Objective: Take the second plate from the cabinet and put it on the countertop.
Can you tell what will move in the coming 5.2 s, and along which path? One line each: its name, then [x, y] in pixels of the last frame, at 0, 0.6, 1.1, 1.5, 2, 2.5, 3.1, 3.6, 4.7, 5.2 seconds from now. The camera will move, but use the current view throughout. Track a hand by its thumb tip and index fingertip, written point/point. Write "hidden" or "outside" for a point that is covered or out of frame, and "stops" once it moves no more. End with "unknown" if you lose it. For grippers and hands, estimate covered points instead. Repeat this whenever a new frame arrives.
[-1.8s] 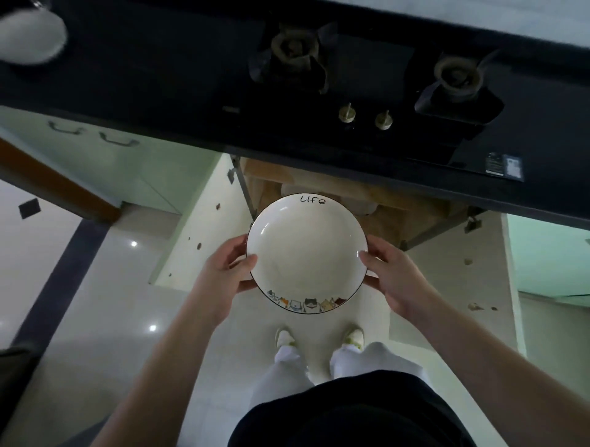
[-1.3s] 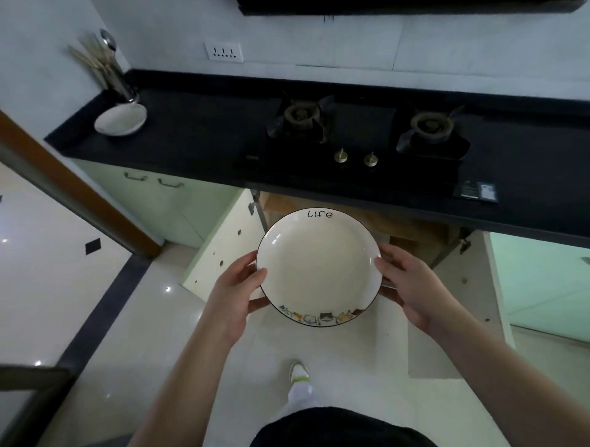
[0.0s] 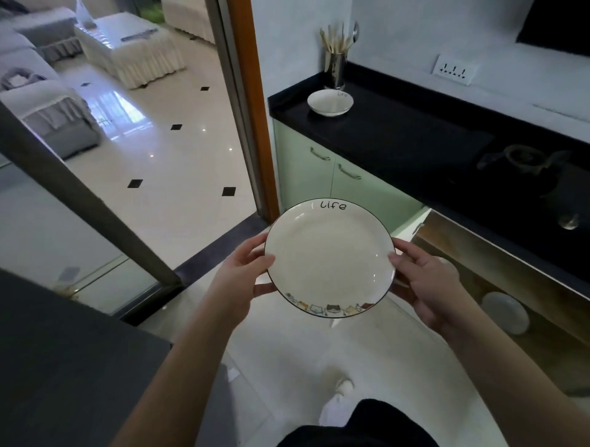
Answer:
white "Life" plate with cartoon cats: [330, 258] [300, 181] [270, 138] [317, 124] [360, 124] [374, 134] [390, 139] [396, 144] [402, 145] [402, 131]
left hand: [272, 259]/[276, 237] [257, 175]/[258, 163] [234, 128]/[237, 121] [287, 111]/[292, 98] [335, 109]/[341, 100] [351, 119]/[358, 114] [368, 124]/[372, 120] [374, 127]/[377, 123] [379, 116]/[379, 114] [359, 99]/[356, 98]
right hand: [387, 255]/[381, 242] [343, 173]/[337, 161] [304, 136]/[299, 121] [345, 130]/[346, 117] [385, 130]/[386, 117] [396, 137]/[399, 127] [412, 139]/[415, 133] [419, 146]/[422, 142] [428, 139]/[437, 140] [394, 112]/[402, 113]

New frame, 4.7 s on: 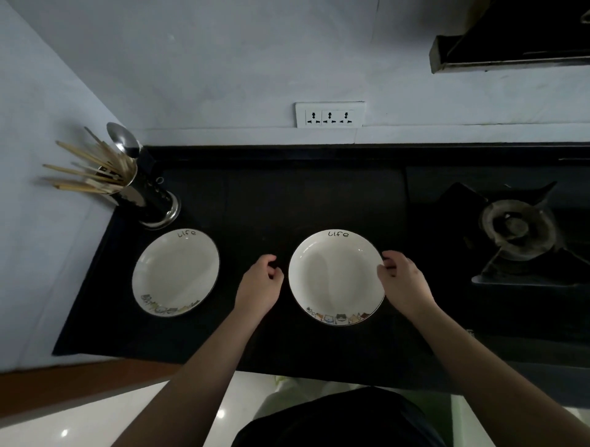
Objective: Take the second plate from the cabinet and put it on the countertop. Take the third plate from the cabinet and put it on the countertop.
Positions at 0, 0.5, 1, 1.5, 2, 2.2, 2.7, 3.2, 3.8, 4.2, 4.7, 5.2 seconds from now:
left hand: [280, 269]/[273, 253] [234, 297]/[222, 273] [140, 343]/[147, 302] [215, 444]/[247, 372] outside outside outside outside unknown
right hand: [377, 266]/[384, 251] [312, 282]/[317, 258] [205, 334]/[225, 295] outside/[326, 432] outside outside outside unknown

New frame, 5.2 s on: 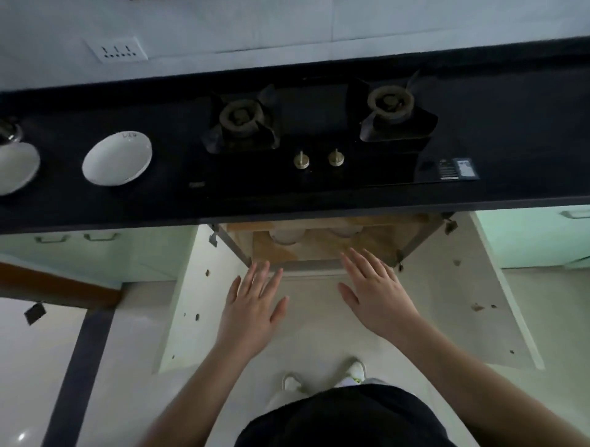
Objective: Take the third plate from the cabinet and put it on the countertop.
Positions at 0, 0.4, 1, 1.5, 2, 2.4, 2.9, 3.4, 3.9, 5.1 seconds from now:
white "Life" plate with cartoon cats: [287, 234] [287, 234] [287, 234] [287, 234] [287, 234] [287, 234] [287, 234] [287, 234] [289, 242] [290, 262]
left hand: [285, 296]/[278, 266] [257, 299]/[253, 273] [283, 247]/[276, 234] [283, 238]/[278, 226] [280, 236]/[276, 224] [282, 242]/[278, 228] [282, 256]/[282, 241] [285, 256]/[282, 242] [285, 250]/[286, 243] [265, 259]/[274, 261]
right hand: [339, 281]/[342, 250] [304, 278]/[310, 251] [306, 242]/[307, 225] [302, 237]/[304, 225] [305, 239]/[306, 225] [302, 253]/[297, 239] [305, 255]/[299, 241] [299, 253]/[294, 240] [304, 242]/[303, 238] [308, 250]/[307, 251]

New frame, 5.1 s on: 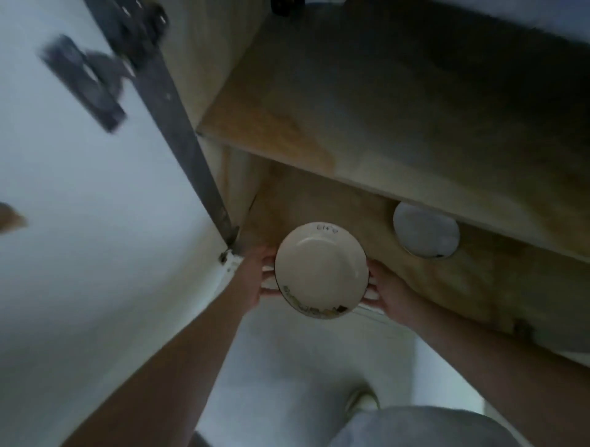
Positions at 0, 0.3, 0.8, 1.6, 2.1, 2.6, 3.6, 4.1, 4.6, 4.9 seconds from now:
white "Life" plate with cartoon cats: [322, 270] [328, 356] hidden hidden hidden hidden hidden hidden hidden hidden
left hand: [267, 242]/[285, 252] [238, 313]/[264, 317] unknown
right hand: [364, 257]/[356, 257] [403, 330]/[386, 328] outside unknown

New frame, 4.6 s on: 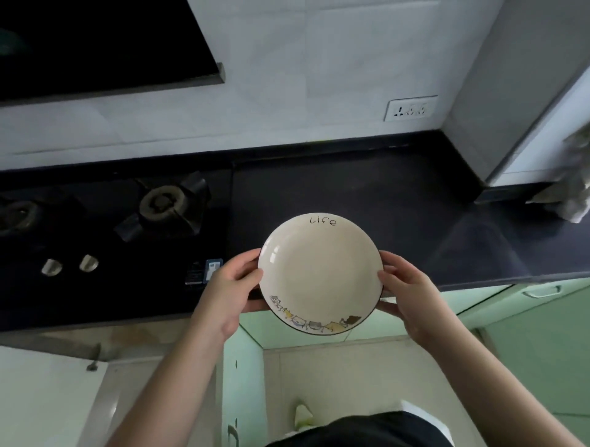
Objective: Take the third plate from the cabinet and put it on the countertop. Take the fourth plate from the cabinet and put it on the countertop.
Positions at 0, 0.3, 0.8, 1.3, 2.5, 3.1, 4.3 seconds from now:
white "Life" plate with cartoon cats: [321, 274] [322, 241] [304, 217] [285, 216] [273, 203] stops
left hand: [261, 270]/[266, 250] [273, 241]/[275, 225] [268, 221]/[262, 212] [251, 220]/[248, 211] [240, 207]/[235, 200] [255, 221]/[250, 206] [280, 357]/[244, 325]
right hand: [380, 275]/[366, 254] [367, 236]/[359, 222] [337, 209]/[335, 201] [316, 210]/[313, 202] [304, 198]/[302, 192] [308, 218]/[311, 211] [330, 317]/[316, 282]

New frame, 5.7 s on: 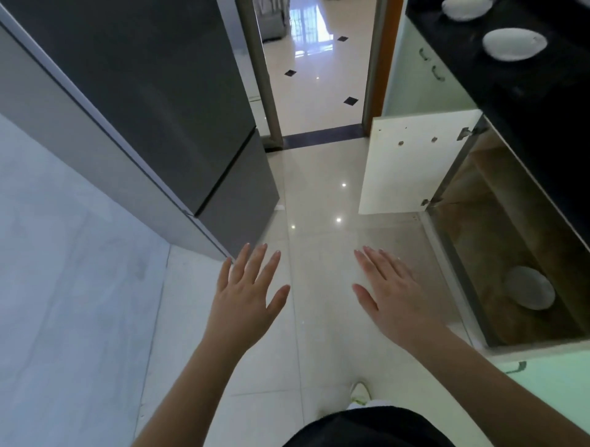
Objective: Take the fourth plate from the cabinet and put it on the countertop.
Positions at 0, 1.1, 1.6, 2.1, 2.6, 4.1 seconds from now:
left hand: [287, 283]/[275, 247] [337, 152]/[347, 134] [448, 143]/[459, 137] [476, 130]/[491, 128] [496, 159]/[515, 158] [512, 232]/[525, 228]
right hand: [355, 285]/[360, 260] [367, 158]/[387, 146] [483, 167]/[512, 154] [507, 162]/[542, 158] [513, 189]/[546, 192] [526, 256]/[546, 254]

